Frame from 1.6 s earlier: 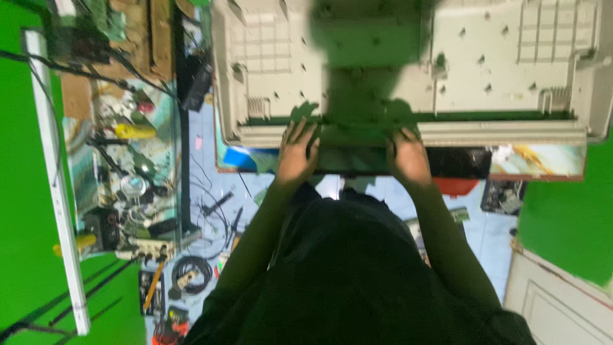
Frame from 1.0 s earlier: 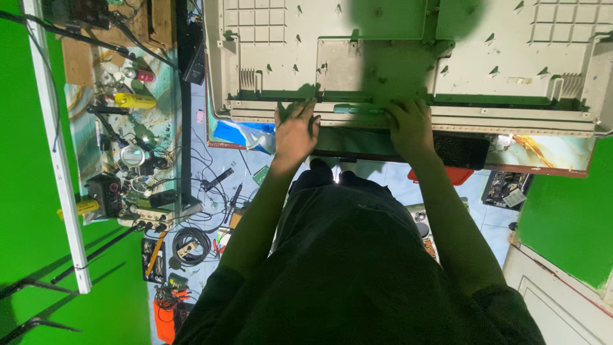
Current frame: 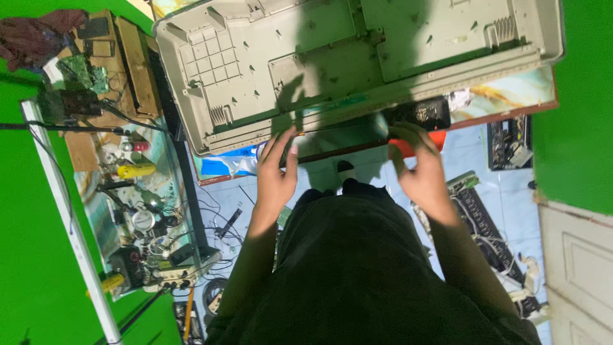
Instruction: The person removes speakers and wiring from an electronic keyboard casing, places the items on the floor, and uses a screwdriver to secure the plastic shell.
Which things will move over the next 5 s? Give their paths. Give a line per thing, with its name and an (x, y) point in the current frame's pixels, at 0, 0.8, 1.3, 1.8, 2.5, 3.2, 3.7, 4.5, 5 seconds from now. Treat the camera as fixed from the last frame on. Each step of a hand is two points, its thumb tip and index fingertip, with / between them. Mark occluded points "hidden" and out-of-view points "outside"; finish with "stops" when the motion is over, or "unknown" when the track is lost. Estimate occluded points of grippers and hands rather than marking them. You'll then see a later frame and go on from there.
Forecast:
left hand: (294, 146)/(292, 127) (275, 217)/(278, 201) (352, 201)/(359, 184) (527, 200)/(543, 180) (515, 172)/(526, 170) (476, 177)/(488, 175) (508, 232)/(520, 229) outside outside
right hand: (393, 148)/(395, 129) (377, 241)/(381, 223) (462, 249)/(474, 232) (603, 276)/outside (558, 321)/(556, 316) (467, 308)/(469, 303) (462, 340)/(465, 335) outside outside

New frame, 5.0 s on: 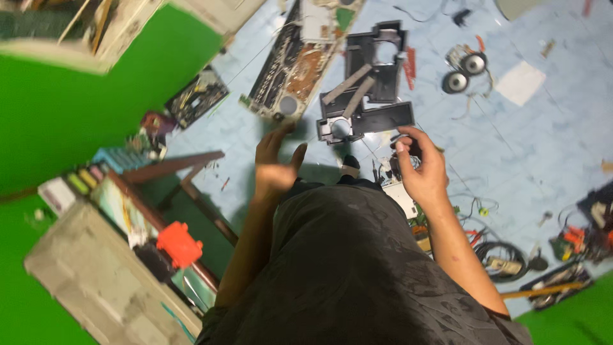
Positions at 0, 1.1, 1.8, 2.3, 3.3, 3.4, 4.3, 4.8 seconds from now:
beige plastic keyboard casing: (115, 292) (115, 292) (115, 292) (120, 329) (134, 322) (134, 321) (127, 322) (127, 322)
left hand: (304, 147)/(292, 126) (122, 287)/(109, 287) (127, 336)/(121, 340) (155, 323)/(152, 331) (185, 321)/(181, 331) (184, 323)/(180, 332) (171, 274)/(182, 273) (171, 274)/(182, 274)
right hand: (399, 147)/(401, 131) (168, 188)/(161, 178) (84, 242)/(76, 240) (76, 241)/(70, 240) (157, 295)/(150, 300) (162, 295)/(157, 300) (153, 238)/(155, 226) (163, 234)/(153, 231)

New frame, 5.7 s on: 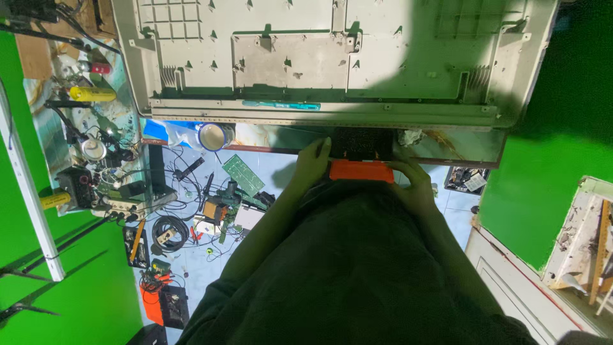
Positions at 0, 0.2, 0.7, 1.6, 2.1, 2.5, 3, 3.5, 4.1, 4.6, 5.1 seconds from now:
left hand: (329, 141)/(328, 142) (327, 144)/(330, 142) (341, 163)/(336, 136) (338, 146)/(327, 133) (334, 147)/(326, 134) (337, 143)/(330, 125) (316, 129)/(314, 109) (326, 143)/(327, 126) (333, 144)/(333, 137) (335, 143)/(334, 130) (315, 131)/(316, 110)
right hand: (388, 180)/(390, 163) (388, 175)/(390, 162) (386, 158)/(393, 144) (382, 151)/(392, 129) (379, 150)/(389, 127) (373, 146)/(394, 118) (387, 135)/(399, 113) (385, 142)/(389, 128) (355, 168)/(376, 128) (354, 172)/(375, 132) (380, 135)/(401, 109)

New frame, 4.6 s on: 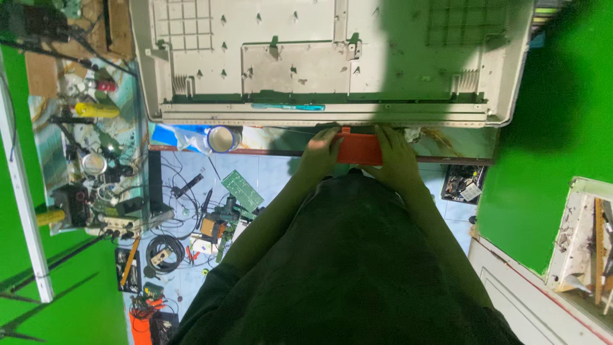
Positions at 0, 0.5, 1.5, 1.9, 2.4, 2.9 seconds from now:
left hand: (341, 138)/(339, 127) (325, 119)/(327, 98) (232, 139)/(227, 129) (156, 146)/(151, 137) (115, 106)/(103, 97) (149, 112)/(128, 111)
right hand: (359, 166)/(378, 126) (386, 122)/(404, 98) (331, 109)/(329, 94) (263, 102)/(259, 91) (189, 52)/(183, 35) outside

